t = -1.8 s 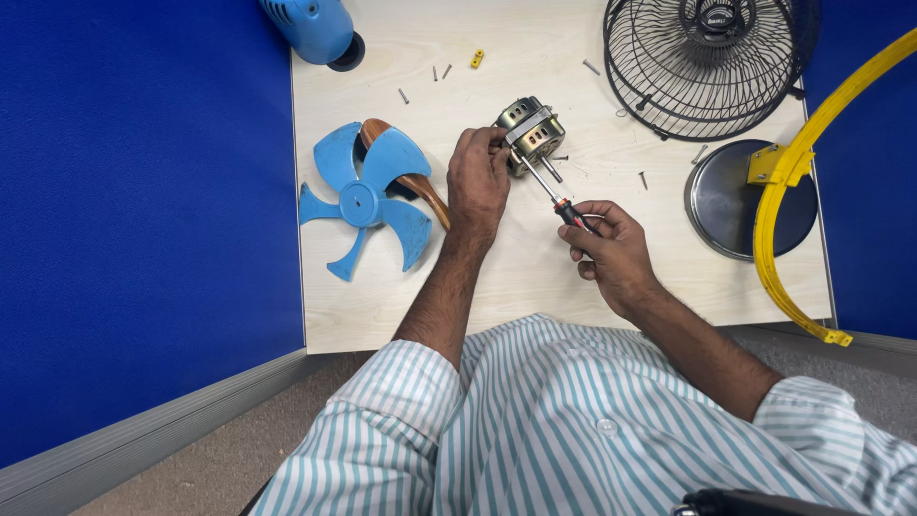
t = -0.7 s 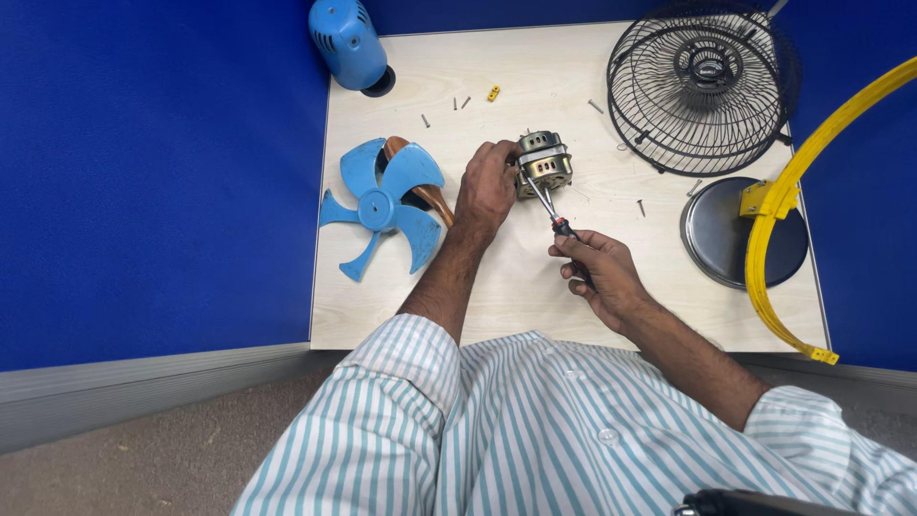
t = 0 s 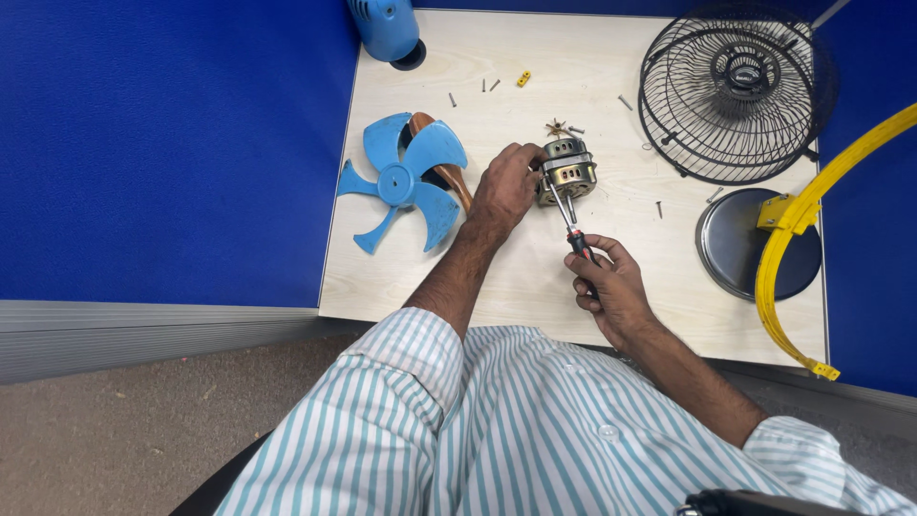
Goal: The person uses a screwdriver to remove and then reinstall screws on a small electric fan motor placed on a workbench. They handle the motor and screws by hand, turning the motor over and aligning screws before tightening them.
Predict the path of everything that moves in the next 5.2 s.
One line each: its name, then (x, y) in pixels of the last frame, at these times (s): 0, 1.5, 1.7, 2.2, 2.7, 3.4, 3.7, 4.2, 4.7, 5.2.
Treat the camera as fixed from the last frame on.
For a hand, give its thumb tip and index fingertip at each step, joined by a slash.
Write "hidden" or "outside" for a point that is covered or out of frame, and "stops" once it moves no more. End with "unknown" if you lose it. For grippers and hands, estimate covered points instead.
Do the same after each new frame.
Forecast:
red and black screwdriver: (576, 238) (569, 254) (568, 254) (571, 255) stops
right hand: (569, 262)/(580, 243) (565, 273)/(573, 263) (580, 267)/(567, 266) (582, 263)/(571, 265) (582, 266)/(574, 266) (586, 269)/(574, 270) (570, 276)/(580, 265) (575, 276)/(581, 266) (586, 272)/(579, 270) (585, 269)/(575, 270)

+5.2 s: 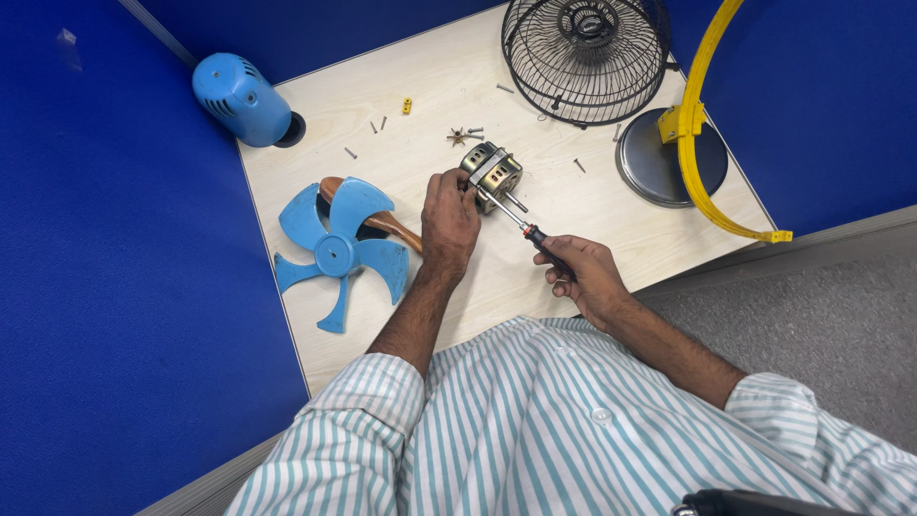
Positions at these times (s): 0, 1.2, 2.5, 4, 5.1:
small metal fan motor: (490, 173) (492, 172) (491, 158) (503, 153) (501, 154)
red and black screwdriver: (532, 232) (533, 233) (534, 219) stops
left hand: (471, 193)/(464, 178) (472, 191)/(466, 178) (471, 180)/(465, 164) (480, 173)/(476, 159) (481, 174)/(475, 159)
right hand: (548, 243)/(540, 247) (539, 253)/(541, 241) (541, 243)/(543, 224) (555, 222)/(546, 232) (545, 234)/(549, 224)

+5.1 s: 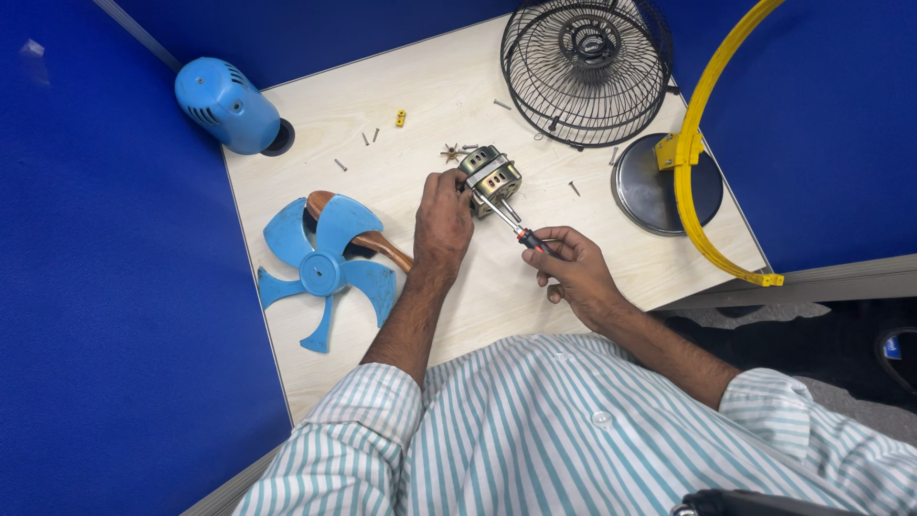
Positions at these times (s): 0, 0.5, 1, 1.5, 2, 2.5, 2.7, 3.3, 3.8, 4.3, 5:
right hand: (530, 257)/(534, 246) (525, 259)/(531, 245) (526, 252)/(532, 243) (525, 253)/(533, 243) (529, 247)/(534, 239) (520, 246)/(527, 227) (525, 238)/(525, 227) (520, 259)/(517, 226) (533, 240)/(522, 224) (518, 253)/(515, 217) (521, 241)/(511, 211)

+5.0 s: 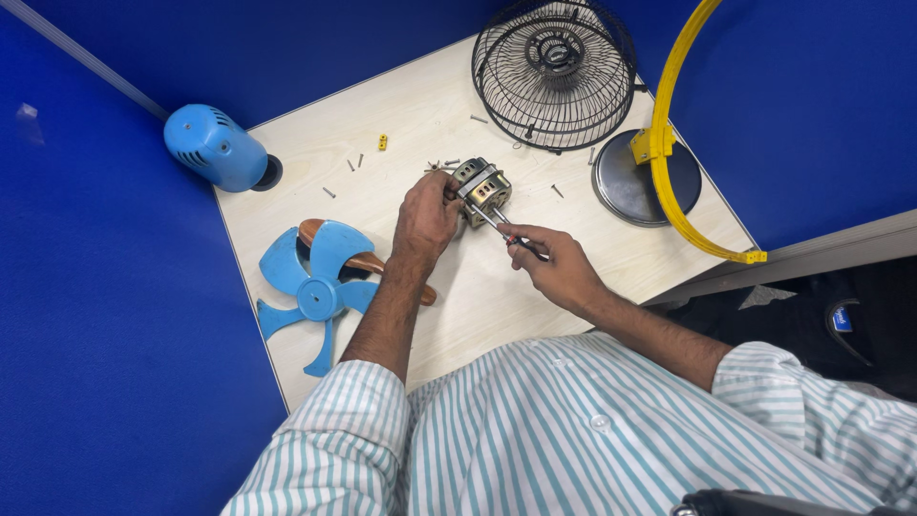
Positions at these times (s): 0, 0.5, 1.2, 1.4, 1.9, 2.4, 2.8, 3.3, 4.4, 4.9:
red and black screwdriver: (513, 238) (513, 244) (517, 245) (514, 245) (515, 244) (514, 242) (517, 243) (516, 241) (551, 244) (561, 242)
left hand: (460, 204)/(455, 194) (460, 205)/(455, 192) (465, 208)/(461, 193) (465, 209)/(461, 195) (465, 211)/(461, 196) (464, 208)/(460, 193) (465, 208)/(459, 195) (465, 208)/(458, 195) (460, 205)/(455, 187) (489, 219)/(477, 165)
right hand: (507, 250)/(494, 222) (508, 264)/(503, 232) (517, 261)/(505, 232) (517, 263)/(506, 236) (524, 260)/(509, 234) (516, 254)/(506, 229) (519, 253)/(510, 230) (513, 254)/(504, 230) (550, 264)/(545, 234) (554, 264)/(563, 228)

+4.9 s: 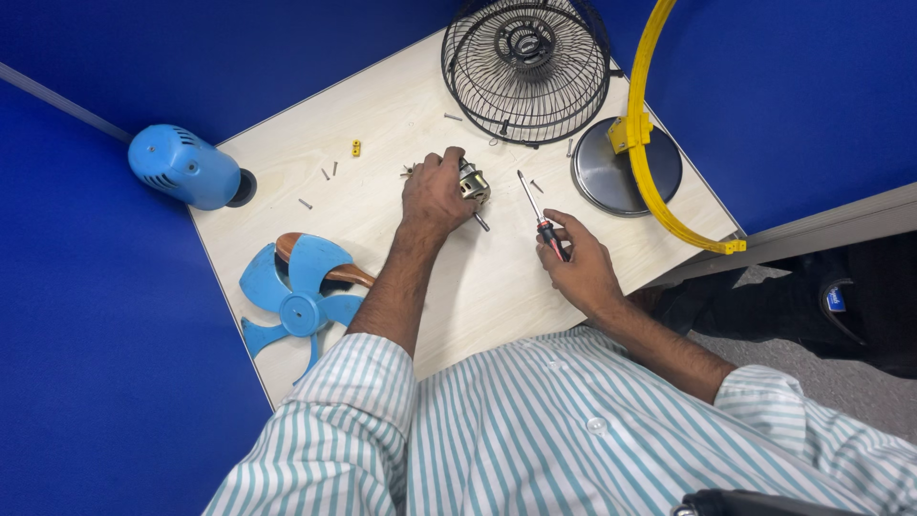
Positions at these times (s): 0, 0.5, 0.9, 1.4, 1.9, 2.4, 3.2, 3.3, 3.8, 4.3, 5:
small metal fan motor: (463, 186) (450, 207) (457, 206) (451, 205) (451, 205) (458, 211) (442, 216) stops
red and black screwdriver: (546, 228) (517, 235) (521, 225) (500, 232) stops
small silver bolt: (569, 146) (569, 146) (569, 146) (551, 159) (534, 172) (517, 184) (480, 253) (478, 256) (481, 256) (499, 252) (501, 250)
left hand: (474, 210)/(458, 157) (462, 228)/(444, 182) (482, 235)/(439, 171) (404, 189)/(404, 187) (413, 197)/(410, 190) (446, 213)/(449, 198) (481, 255)/(479, 247) (480, 258)/(477, 248) (477, 258)/(476, 251) (493, 253)/(493, 248) (491, 249)/(491, 243)
right hand: (542, 251)/(548, 215) (528, 261)/(523, 232) (526, 254)/(528, 222) (570, 160)/(575, 130) (550, 175)/(554, 173) (517, 194)/(515, 179) (493, 249)/(488, 258) (493, 252)/(488, 262) (493, 257)/(489, 258) (510, 254)/(505, 250) (513, 257)/(509, 249)

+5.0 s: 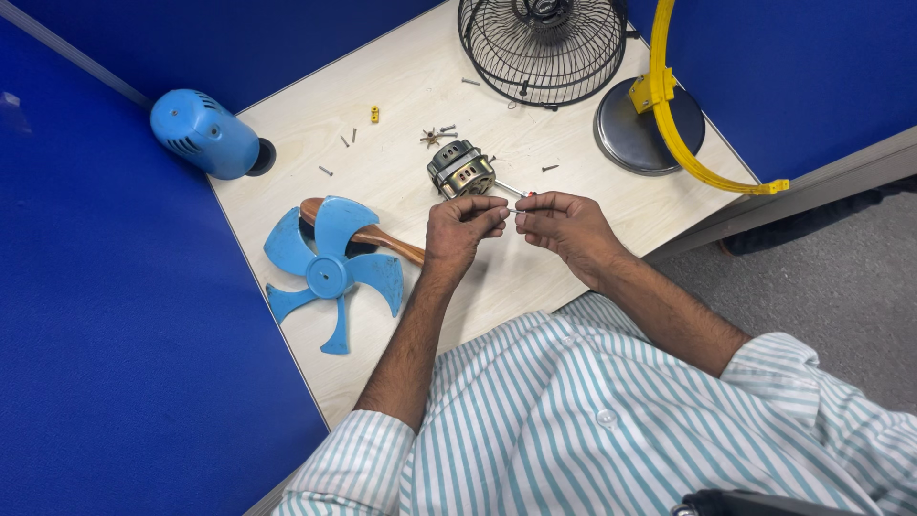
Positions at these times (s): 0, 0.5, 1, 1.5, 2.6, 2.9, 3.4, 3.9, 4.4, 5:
small metal fan motor: (460, 171) (460, 171) (460, 171) (460, 177) (459, 175) (460, 176) (468, 183) (474, 182) (483, 161) (467, 155)
small silver bolt: (513, 211) (506, 206) (492, 189) (487, 181) (480, 158) (479, 163) (479, 169) (482, 168) (486, 180) (479, 157)
left hand: (502, 211)/(503, 205) (493, 198)/(495, 191) (478, 169)/(480, 162) (459, 166)/(457, 161) (459, 168)/(458, 163) (458, 169)/(457, 162) (476, 183)/(472, 175) (476, 181)/(472, 171) (481, 183)/(482, 168) (482, 177)/(476, 148)
right hand: (526, 218)/(522, 210) (518, 209)/(512, 204) (508, 197)/(506, 182) (490, 183)/(489, 175) (485, 169)/(480, 156) (485, 173)/(486, 168) (487, 171)/(491, 172) (493, 175)/(487, 164) (489, 195)/(505, 190) (485, 162)/(486, 163)

